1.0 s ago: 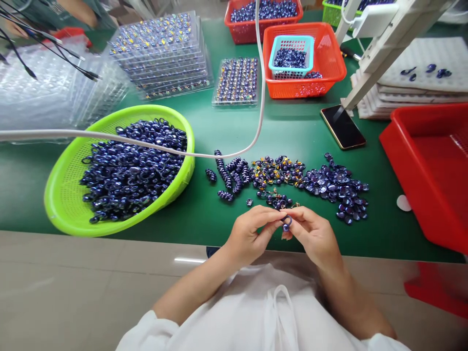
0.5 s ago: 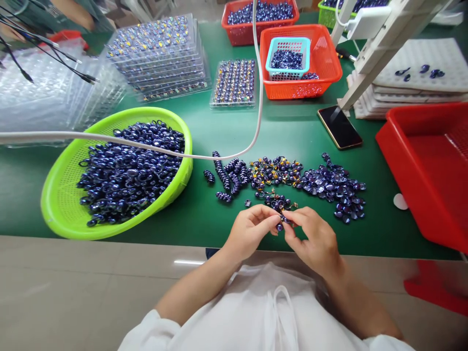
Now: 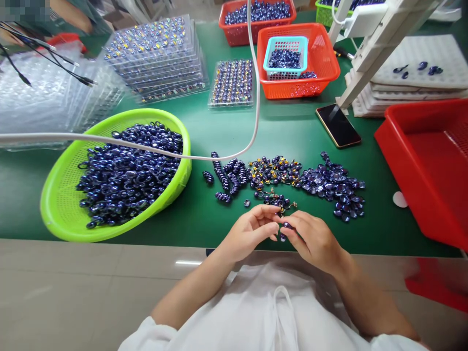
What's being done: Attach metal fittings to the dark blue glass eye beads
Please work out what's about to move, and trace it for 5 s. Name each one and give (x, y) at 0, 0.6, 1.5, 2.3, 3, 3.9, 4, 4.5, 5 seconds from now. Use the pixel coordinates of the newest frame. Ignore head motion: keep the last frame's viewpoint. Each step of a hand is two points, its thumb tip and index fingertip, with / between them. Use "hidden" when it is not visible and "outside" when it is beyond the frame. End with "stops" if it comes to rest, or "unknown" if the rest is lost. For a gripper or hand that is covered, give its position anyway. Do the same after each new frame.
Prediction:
dark blue eye bead with metal fitting: hidden hidden hidden (292, 214) (283, 223) (276, 236) (276, 237) (278, 234) (273, 228)
small dark blue bead piece: (247, 203) (247, 203) (247, 203) (247, 203) (247, 203) (247, 203) (247, 203) (259, 207) (273, 211)
left hand: (283, 228)/(283, 214) (293, 246)/(294, 229) (157, 174)/(121, 153) (279, 226)/(280, 208) (281, 225)/(280, 224) (274, 239)/(274, 244) (272, 237)/(273, 238) (250, 206)/(255, 204) (274, 213)/(274, 205)
right hand: (286, 230)/(280, 225) (283, 240)/(277, 237) (303, 208)/(296, 201) (293, 216)/(290, 207) (285, 230)/(281, 214) (283, 237)/(279, 239) (283, 238)/(281, 241) (286, 232)/(284, 236) (281, 232)/(274, 231)

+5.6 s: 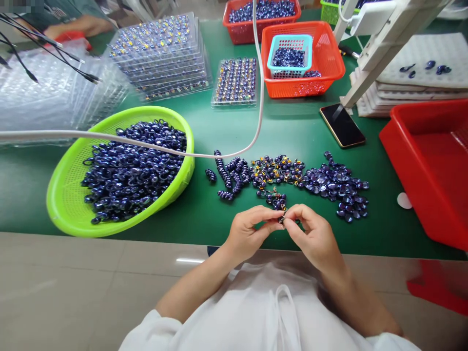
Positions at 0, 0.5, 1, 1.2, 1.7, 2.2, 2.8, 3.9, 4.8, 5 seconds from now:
dark blue eye bead with metal fitting: (282, 219) (280, 220) (277, 221) (277, 218) (276, 223) (283, 220) (282, 228) (285, 226) (287, 226) (289, 227)
left hand: (283, 226)/(286, 217) (281, 226)/(284, 218) (278, 218)/(279, 214) (276, 217)/(275, 215) (278, 219)/(279, 215) (283, 224)/(287, 216) (284, 220)/(286, 220) (285, 223)/(289, 218) (282, 226)/(290, 218) (283, 227)/(289, 218)
right hand: (286, 219)/(287, 225) (282, 220)/(286, 224) (283, 216)/(280, 214) (290, 220)/(285, 216) (283, 229)/(277, 226) (286, 222)/(289, 224) (296, 229)/(285, 222) (293, 226)/(286, 221) (293, 223)/(289, 221) (293, 223)/(289, 224)

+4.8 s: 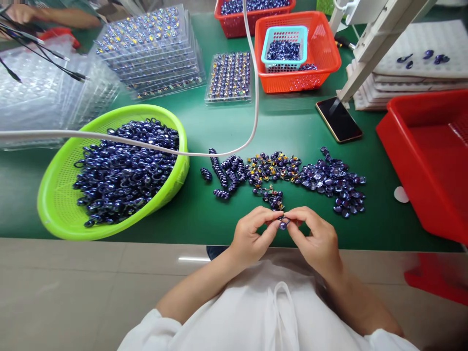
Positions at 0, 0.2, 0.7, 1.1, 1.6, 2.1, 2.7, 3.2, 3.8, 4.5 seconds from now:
dark blue eye bead with metal fitting: (283, 223) (286, 225) (284, 226) (289, 230) (282, 219) (292, 225) (275, 216) (277, 216) stops
dark blue round cap: hidden hidden hidden hidden (340, 210) (299, 220) hidden hidden hidden hidden
left hand: (278, 224)/(286, 216) (279, 225)/(285, 215) (280, 225)/(284, 220) (285, 228)/(289, 226) (281, 217)/(281, 214) (288, 221)/(293, 218) (277, 213)/(275, 209) (276, 214)/(275, 209) (275, 217)/(281, 209) (275, 216)/(280, 211)
right hand: (290, 220)/(285, 218) (289, 221)/(286, 221) (289, 222)/(285, 224) (295, 225)/(291, 229) (348, 217)/(347, 212) (309, 220)/(303, 219) (279, 222)/(283, 209) (282, 220)/(281, 213) (284, 216)/(284, 210) (284, 221)/(284, 217)

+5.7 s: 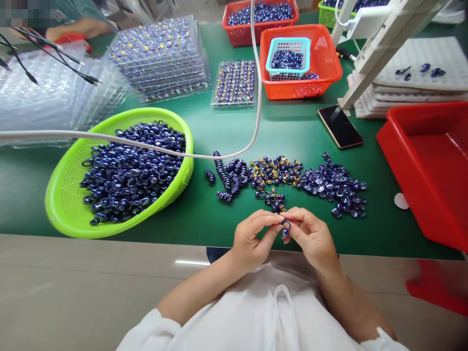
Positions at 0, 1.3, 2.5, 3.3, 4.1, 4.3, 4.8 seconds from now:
dark blue eye bead with metal fitting: hidden hidden hidden (290, 213) (283, 238) (283, 240) (280, 246)
left hand: (280, 227)/(287, 223) (293, 248)/(293, 216) (151, 169)/(124, 151) (287, 220)/(285, 209) (283, 239)/(283, 237) (283, 243)/(281, 240) (283, 251)/(280, 244)
right hand: (286, 225)/(283, 218) (287, 235)/(278, 231) (284, 205)/(279, 198) (293, 219)/(295, 213) (285, 244)/(276, 236) (284, 245)/(276, 237) (283, 250)/(278, 246)

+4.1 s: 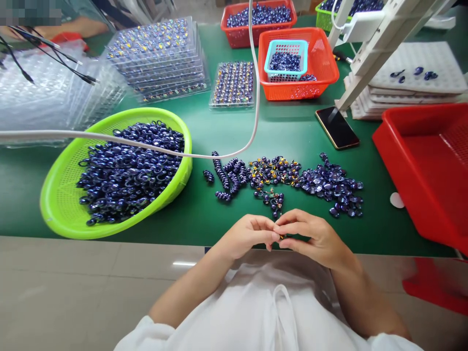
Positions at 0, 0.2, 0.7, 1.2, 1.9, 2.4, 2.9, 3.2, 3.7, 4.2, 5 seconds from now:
dark blue eye bead with metal fitting: (281, 237) (281, 239) (278, 245) (275, 239) (273, 234) (272, 231) (274, 229) (275, 230) (270, 223) (271, 228) (276, 219)
dark blue ring piece: hidden hidden hidden hidden hidden hidden hidden (239, 197) (270, 213) hidden hidden
left hand: (281, 238)/(281, 236) (281, 242)/(279, 239) (281, 250)/(279, 243) (279, 242)/(278, 235) (272, 234)/(274, 246) (256, 221)/(256, 211) (238, 204)/(240, 197) (238, 202)/(242, 197) (269, 216)/(270, 213) (272, 217)/(273, 208) (276, 224)/(277, 216)
right hand: (283, 243)/(274, 235) (282, 244)/(275, 236) (281, 249)/(276, 245) (281, 238)/(273, 238) (278, 235)/(270, 229) (280, 231)/(276, 233) (281, 230)/(279, 232) (282, 231)/(280, 234) (277, 227)/(274, 225) (277, 233)/(272, 234) (287, 218)/(286, 219)

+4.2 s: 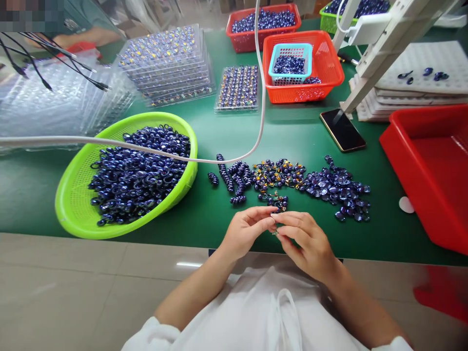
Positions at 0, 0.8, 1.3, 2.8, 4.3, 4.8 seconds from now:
dark blue eye bead with metal fitting: (276, 231) (281, 222) (281, 224) (278, 226) (280, 224) (285, 228)
left hand: (276, 220)/(277, 211) (281, 227)/(281, 219) (281, 229)/(285, 220) (280, 220)/(279, 219) (282, 216)/(280, 213) (283, 221)/(282, 215)
right hand: (282, 237)/(277, 238) (292, 221)/(291, 222) (288, 226)/(288, 230) (294, 224)/(291, 226) (280, 240)/(287, 230) (294, 229)/(292, 227)

